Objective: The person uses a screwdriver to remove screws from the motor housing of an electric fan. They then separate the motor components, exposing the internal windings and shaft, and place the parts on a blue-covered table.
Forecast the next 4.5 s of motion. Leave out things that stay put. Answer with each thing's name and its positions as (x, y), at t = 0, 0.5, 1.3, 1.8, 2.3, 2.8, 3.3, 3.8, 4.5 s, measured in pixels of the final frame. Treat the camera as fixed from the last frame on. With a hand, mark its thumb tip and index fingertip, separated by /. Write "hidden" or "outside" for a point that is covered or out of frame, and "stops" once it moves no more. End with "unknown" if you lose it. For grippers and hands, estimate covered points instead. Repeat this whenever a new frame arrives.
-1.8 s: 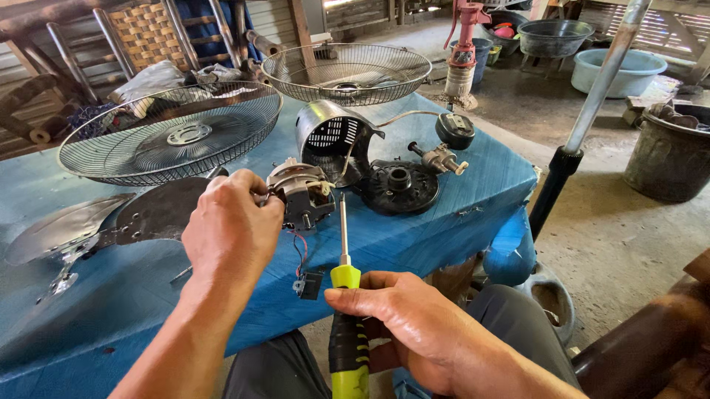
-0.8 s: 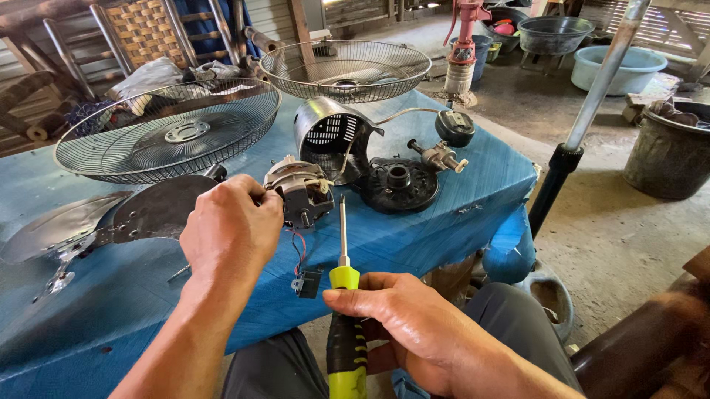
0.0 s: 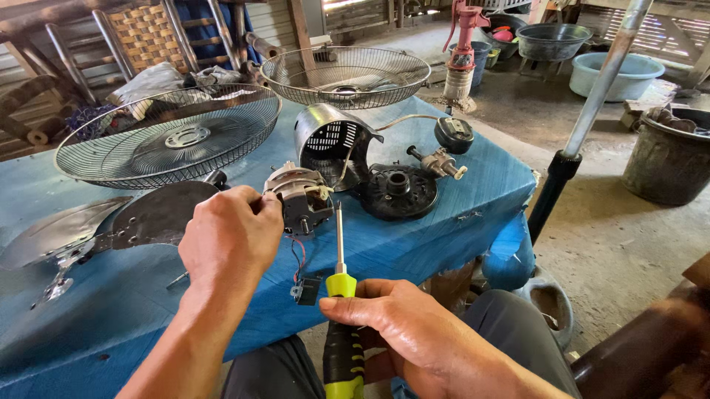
green and black screwdriver: (342, 315) (339, 315) (336, 288) (335, 289) (333, 291) (333, 284) (342, 267) (332, 275) (340, 278)
metal fan motor with shaft: (297, 197) (297, 196) (298, 204) (297, 203) (296, 203) (290, 202) (292, 204) (285, 200) (283, 205)
dark motor housing screw: hidden hidden hidden hidden (279, 203) hidden hidden hidden (176, 301)
left hand: (272, 198)/(261, 204) (272, 196)/(262, 197) (275, 201)/(263, 201) (274, 200)/(264, 194) (278, 208)/(273, 202) (280, 218)/(275, 212) (283, 213)/(277, 207) (264, 206)/(259, 201) (202, 283)/(195, 281)
right hand: (326, 301)/(325, 311) (325, 300)/(326, 309) (317, 274)/(318, 277) (314, 274)/(318, 281) (316, 275)/(313, 282) (315, 261)/(318, 275) (322, 252)/(324, 258) (309, 256)/(314, 269) (321, 257)/(326, 274)

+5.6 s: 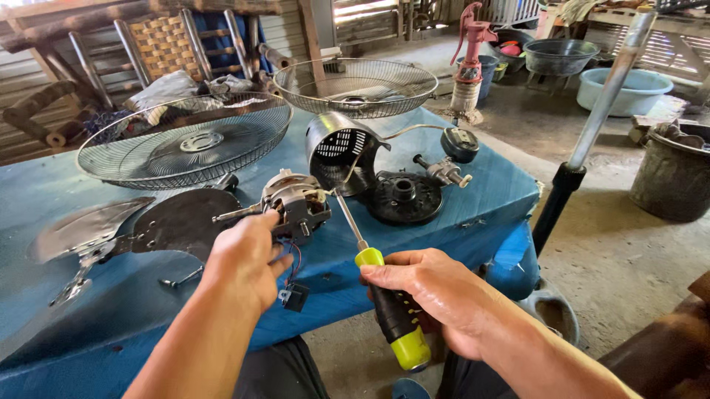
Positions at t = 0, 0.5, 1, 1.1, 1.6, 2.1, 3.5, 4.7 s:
green and black screwdriver: (382, 288) (390, 279) (390, 276) (384, 278) (393, 290) (427, 292) (377, 264) (398, 262)
metal fan motor with shaft: (295, 205) (308, 199) (313, 199) (313, 198) (317, 202) (327, 200) (328, 203) (332, 204)
left hand: (274, 212)/(272, 216) (269, 195)/(280, 203) (272, 175)/(274, 184) (270, 169)/(266, 173) (308, 157)/(299, 168) (341, 224)/(309, 181) (326, 134)/(337, 142) (354, 138)/(352, 180)
right hand: (362, 267)/(360, 283) (371, 260)/(374, 281) (371, 258)/(376, 280) (368, 259)/(372, 282) (380, 271)/(377, 296) (417, 268)/(407, 294) (390, 265)/(380, 252) (424, 258)/(395, 252)

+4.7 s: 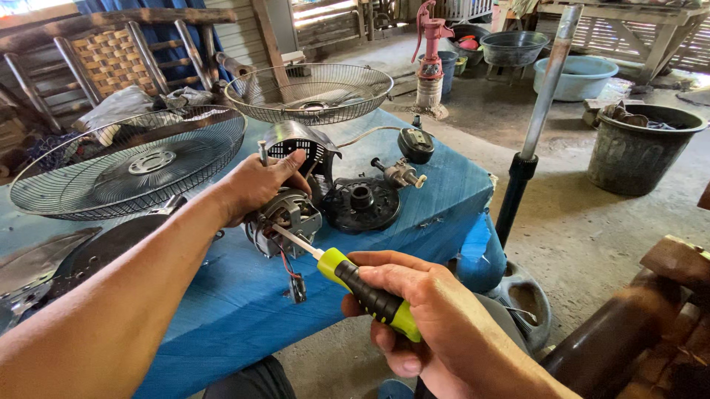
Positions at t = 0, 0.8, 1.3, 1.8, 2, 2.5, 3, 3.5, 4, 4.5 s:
green and black screwdriver: (348, 279) (351, 276) (344, 267) (342, 275) (336, 263) (333, 297) (324, 288) (314, 305) (298, 322) (306, 324)
left hand: (302, 151)/(306, 193) (302, 151)/(306, 193) (301, 152)/(306, 192) (302, 152)/(308, 192) (300, 153)/(307, 191) (291, 152)/(302, 192) (296, 156)/(304, 191) (230, 216)/(239, 236) (270, 256)/(274, 271) (272, 257)/(289, 269)
right hand: (372, 273)/(345, 268) (367, 277)/(354, 263) (352, 284)/(351, 262) (350, 266)/(340, 251) (339, 274)/(331, 243) (329, 289)/(321, 307) (310, 299)/(328, 281) (295, 275)/(289, 292) (306, 299)/(304, 290) (280, 287)/(291, 324)

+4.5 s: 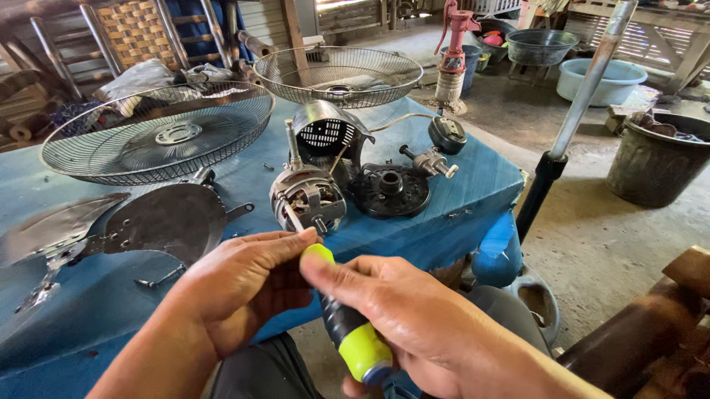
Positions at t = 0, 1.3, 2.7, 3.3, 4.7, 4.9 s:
green and black screwdriver: (335, 301) (316, 298) (322, 295) (333, 297) (322, 304) (321, 304)
left hand: (304, 233)/(318, 247) (294, 230)/(303, 243) (282, 207)/(266, 219) (262, 210)/(264, 216) (272, 207)/(274, 205) (271, 205)/(275, 205)
right hand: (316, 262)/(322, 300) (292, 293)/(296, 312) (323, 282)/(319, 308) (332, 279)/(337, 307) (319, 289)/(322, 311) (321, 290)/(321, 312)

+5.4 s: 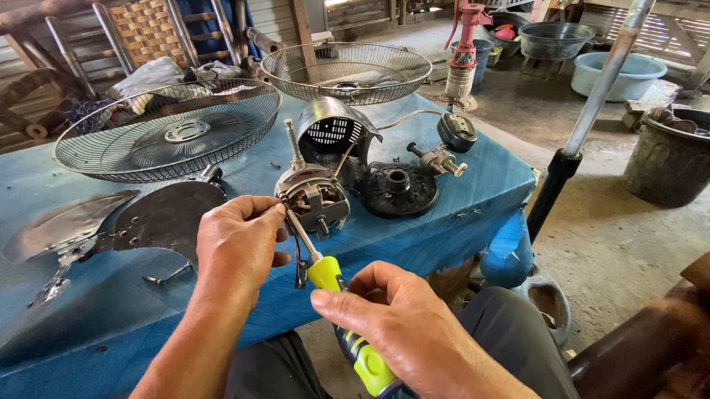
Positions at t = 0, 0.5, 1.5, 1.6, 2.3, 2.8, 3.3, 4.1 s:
green and black screwdriver: (339, 301) (345, 297) (328, 306) (309, 311) (302, 319) (314, 311) (337, 310) (328, 313)
left hand: (281, 205)/(286, 205) (290, 205)/(291, 215) (298, 211)/(298, 226) (295, 213)/(300, 226) (283, 223)/(294, 234) (284, 214)/(296, 226) (303, 215)/(305, 227) (313, 222)/(311, 243)
right hand: (322, 294)/(337, 307) (342, 269)/(341, 294) (335, 267)/(313, 303) (326, 289)/(303, 319) (303, 304)/(288, 317) (311, 286)/(307, 303) (328, 257)/(315, 293) (329, 275)/(318, 298)

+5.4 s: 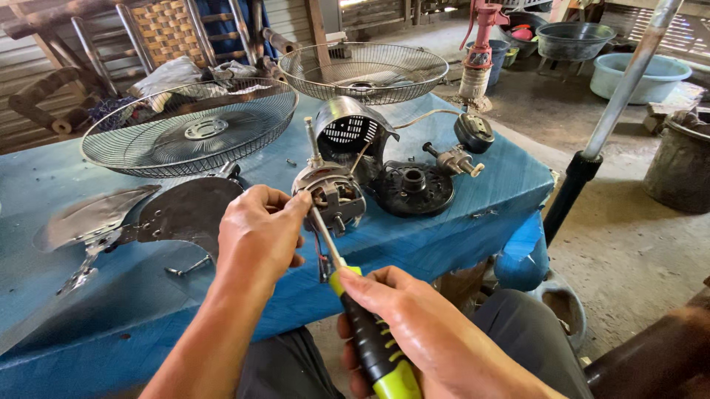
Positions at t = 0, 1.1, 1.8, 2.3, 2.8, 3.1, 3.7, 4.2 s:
green and black screwdriver: (361, 310) (375, 275) (371, 276) (363, 156) (303, 115) (316, 112) stops
left hand: (305, 197)/(297, 213) (293, 207)/(278, 209) (287, 211)/(279, 209) (288, 211)/(279, 213) (292, 202)/(288, 207) (302, 201)/(295, 204) (305, 197)/(297, 209) (303, 192)/(292, 202)
right hand: (340, 267)/(350, 299) (352, 233)/(365, 261) (348, 234)/(361, 261) (322, 168)/(345, 169) (293, 132)/(308, 110) (301, 128)/(315, 107) stops

